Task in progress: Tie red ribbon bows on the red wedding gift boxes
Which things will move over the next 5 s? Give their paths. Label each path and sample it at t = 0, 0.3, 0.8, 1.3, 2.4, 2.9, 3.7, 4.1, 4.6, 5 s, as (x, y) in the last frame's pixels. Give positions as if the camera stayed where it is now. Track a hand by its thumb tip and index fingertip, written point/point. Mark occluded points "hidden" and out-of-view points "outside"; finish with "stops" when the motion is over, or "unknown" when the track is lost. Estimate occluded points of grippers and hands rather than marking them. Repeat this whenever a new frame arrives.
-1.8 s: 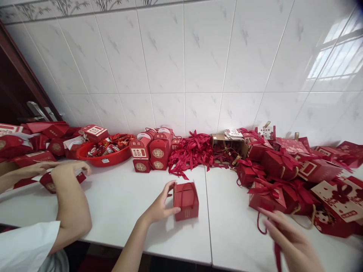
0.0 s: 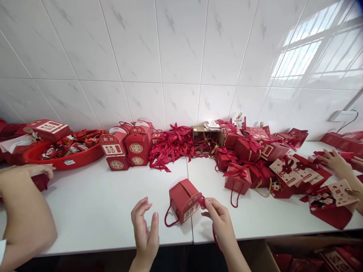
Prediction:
red wedding gift box with cord handles: (185, 201) (185, 198) (186, 197) (185, 203) (185, 206) (182, 214) (185, 218) (185, 218) (187, 214) (186, 211)
red satin ribbon: (205, 206) (199, 199) (199, 199) (199, 201) (205, 209) (196, 226) (200, 226) (178, 200) (187, 200) (186, 201)
left hand: (154, 213)/(153, 205) (186, 210)/(188, 202) (192, 208)/(193, 205) (196, 199)/(197, 208) (174, 196)/(174, 192) (169, 203)/(169, 201) (165, 199)/(170, 198) (171, 197)/(169, 208) (158, 196)/(155, 197) (180, 200)/(175, 197)
right hand: (206, 200)/(200, 207) (203, 198)/(198, 208) (201, 198)/(196, 208) (200, 202)/(197, 214) (226, 211)/(224, 220) (181, 190)/(183, 203) (178, 199)/(181, 207) (176, 195)/(175, 203) (209, 203)/(207, 210) (196, 198)/(200, 204)

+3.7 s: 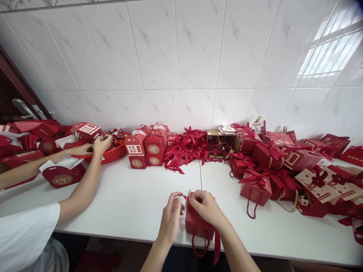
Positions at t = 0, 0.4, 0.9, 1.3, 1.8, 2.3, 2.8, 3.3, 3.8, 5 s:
red satin ribbon: (213, 229) (192, 200) (200, 202) (200, 203) (199, 204) (199, 200) (197, 198) (197, 197) (198, 200) (199, 181)
left hand: (180, 198)/(184, 197) (185, 197)/(183, 207) (173, 194)/(170, 195) (194, 201)/(189, 198) (185, 197)/(174, 208) (172, 207)/(174, 213) (173, 201)/(175, 194) (163, 193)/(163, 190) (181, 166)/(179, 164) (202, 181)/(197, 171)
right hand: (192, 199)/(195, 208) (190, 195)/(190, 203) (223, 207)/(221, 214) (210, 201)/(213, 208) (215, 199)/(228, 212) (226, 205)/(224, 215) (225, 206)/(223, 205) (245, 199)/(240, 197) (228, 167)/(223, 168) (206, 183)/(198, 180)

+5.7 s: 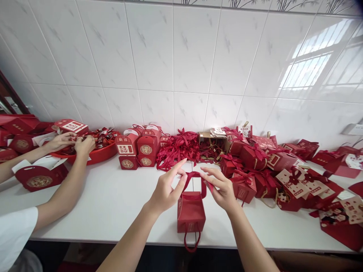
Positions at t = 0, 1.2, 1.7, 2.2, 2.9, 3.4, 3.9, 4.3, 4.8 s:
red wedding gift box with cord handles: (191, 212) (196, 210) (196, 209) (196, 210) (196, 211) (197, 210) (203, 212) stops
red satin ribbon: (193, 175) (195, 201) (195, 202) (196, 203) (196, 204) (196, 203) (208, 204) stops
left hand: (185, 177)/(187, 164) (190, 200)/(183, 200) (190, 200)/(179, 207) (191, 200)/(183, 208) (191, 201)/(181, 208) (190, 203)/(182, 201) (206, 207)/(210, 205) (201, 203)/(207, 203) (199, 199)/(203, 202)
right hand: (208, 182)/(199, 176) (203, 198)/(211, 208) (205, 203)/(215, 212) (204, 203)/(211, 215) (208, 202)/(216, 214) (212, 197)/(214, 213) (221, 200)/(224, 211) (224, 211)/(224, 215) (232, 226)/(235, 234)

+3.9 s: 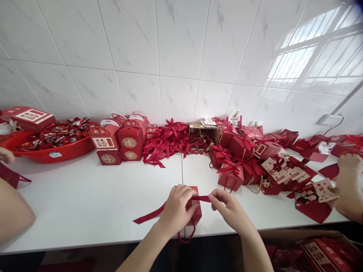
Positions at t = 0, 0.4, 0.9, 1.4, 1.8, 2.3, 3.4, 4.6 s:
red satin ribbon: (196, 199) (195, 197) (196, 198) (192, 194) (192, 195) (192, 192) (187, 195) (187, 190)
left hand: (194, 201)/(198, 199) (189, 197)/(195, 197) (187, 194)/(191, 196) (184, 195)/(187, 198) (182, 194)/(186, 195) (185, 191)/(187, 184) (176, 192)/(173, 202) (183, 194)/(184, 196)
right hand: (209, 194)/(212, 204) (212, 204)/(212, 208) (219, 217)/(222, 224) (198, 191)/(193, 200) (198, 192)/(202, 207) (200, 197)/(195, 198) (190, 192)/(186, 197) (189, 190)/(190, 190)

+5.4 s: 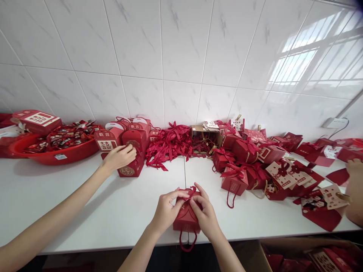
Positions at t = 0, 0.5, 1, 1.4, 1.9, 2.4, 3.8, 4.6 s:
red wedding gift box with cord handles: (187, 212) (187, 213) (189, 219) stops
red satin ribbon: (189, 195) (190, 195) (192, 204) (194, 211) (191, 214) (190, 212) (193, 214) (191, 211)
left hand: (183, 198)/(189, 198) (187, 200)/(187, 200) (185, 203)/(188, 204) (187, 204)/(188, 206) (184, 208)/(184, 210) (176, 201)/(183, 198) (188, 202)/(182, 205) (185, 205)/(188, 208)
right hand: (192, 199)/(188, 205) (192, 198)/(188, 207) (202, 205)/(199, 205) (200, 226)/(207, 234) (193, 203)/(187, 195) (192, 217)/(183, 217) (198, 209)/(185, 207) (199, 208)/(190, 207)

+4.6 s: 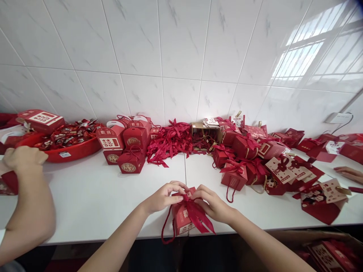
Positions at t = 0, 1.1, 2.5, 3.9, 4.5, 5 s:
red satin ribbon: (190, 204) (191, 203) (192, 203) (184, 202) (181, 204) (188, 193)
left hand: (184, 199)/(187, 202) (192, 201)/(190, 203) (193, 201)/(190, 202) (190, 185)/(191, 193) (186, 186)/(184, 198) (172, 193)/(181, 181)
right hand: (198, 202)/(189, 201) (201, 193)/(205, 193) (204, 194)/(213, 195) (188, 203)/(189, 202) (188, 207)/(188, 205) (195, 197)/(196, 199)

